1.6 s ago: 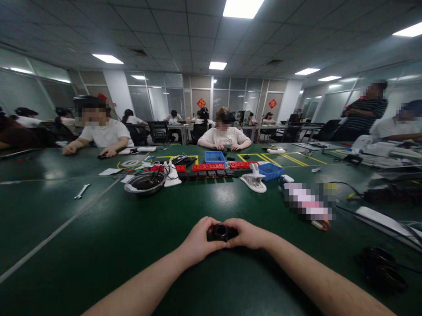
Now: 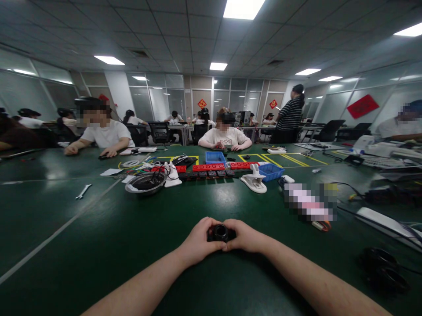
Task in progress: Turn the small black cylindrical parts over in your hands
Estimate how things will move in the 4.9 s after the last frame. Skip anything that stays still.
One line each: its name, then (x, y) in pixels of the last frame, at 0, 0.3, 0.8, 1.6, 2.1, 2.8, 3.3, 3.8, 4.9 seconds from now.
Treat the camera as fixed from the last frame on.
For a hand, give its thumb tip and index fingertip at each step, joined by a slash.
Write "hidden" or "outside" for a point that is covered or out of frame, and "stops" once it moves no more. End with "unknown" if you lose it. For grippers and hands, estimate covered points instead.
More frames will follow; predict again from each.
black threaded cylindrical part: (219, 234) (217, 230) (218, 232) (216, 234) (214, 232) (174, 257) (65, 262) hidden hidden
black ring-shaped cap: (223, 233) (220, 228) (222, 230) (230, 218) (233, 227) (235, 236) stops
left hand: (225, 246)/(222, 229) (224, 236)/(218, 225) (223, 241)/(223, 226) (225, 247)/(219, 233) (222, 243)/(217, 227) (177, 278)/(181, 253) (70, 268)/(64, 259) unknown
right hand: (224, 252)/(220, 237) (217, 240)/(222, 231) (221, 249)/(222, 236) (226, 226)/(226, 213) (234, 237)/(229, 219) (239, 250)/(227, 232) (236, 252)/(226, 233) stops

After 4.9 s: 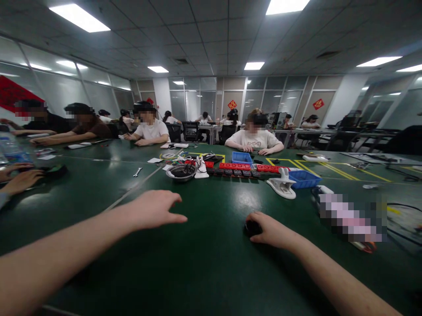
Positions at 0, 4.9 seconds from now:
left hand: (186, 216)/(180, 201) (279, 264)/(282, 253)
right hand: (252, 241)/(246, 224) outside

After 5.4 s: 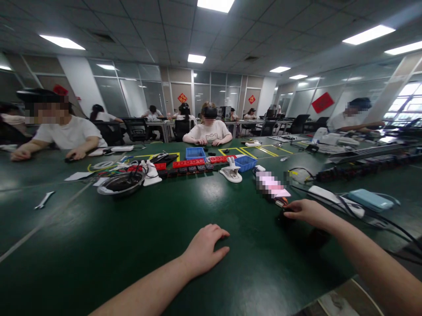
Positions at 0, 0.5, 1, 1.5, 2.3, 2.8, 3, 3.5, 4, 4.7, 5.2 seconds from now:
black cylindrical fitting with collar: (288, 213) (218, 221) (197, 215) (196, 218) (192, 215) (192, 216) (193, 217) (190, 215) stops
left hand: (229, 250)/(231, 237) (215, 235)/(215, 216) (196, 228)/(196, 208) (200, 227)/(195, 213) (193, 224)/(193, 210) (194, 225)/(196, 211) (196, 227)/(194, 213) (194, 221)/(190, 211) (193, 225)/(192, 213) (194, 225)/(193, 213) (192, 224)/(191, 212)
right hand: (284, 213)/(284, 210) (218, 224)/(216, 215) (204, 224)/(194, 212) (201, 230)/(200, 219) (198, 227)/(193, 217) (197, 228)/(194, 219) (196, 231)/(198, 218) (188, 225)/(192, 212) (196, 229)/(192, 220) (195, 231)/(197, 218) (192, 230)/(189, 216)

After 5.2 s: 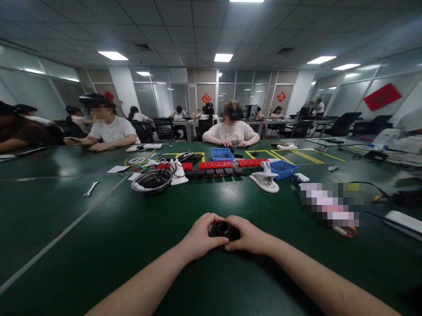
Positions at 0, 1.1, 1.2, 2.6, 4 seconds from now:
right hand: (227, 249)/(222, 228) (230, 249)/(229, 234) (227, 249)/(230, 233) (229, 249)/(224, 235) (232, 252)/(223, 235)

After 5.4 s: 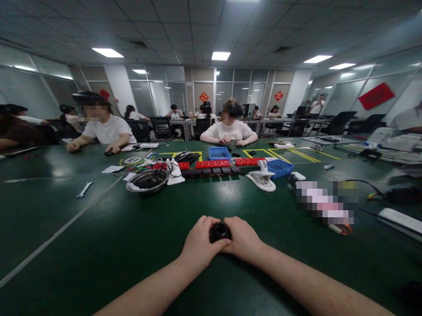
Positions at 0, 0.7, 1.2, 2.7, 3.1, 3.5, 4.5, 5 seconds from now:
right hand: (218, 247)/(225, 233) (227, 254)/(217, 235) (228, 251)/(219, 237) (227, 253)/(219, 237) (220, 246)/(225, 233) (225, 254)/(220, 235) (226, 250)/(221, 239) (219, 244)/(226, 233)

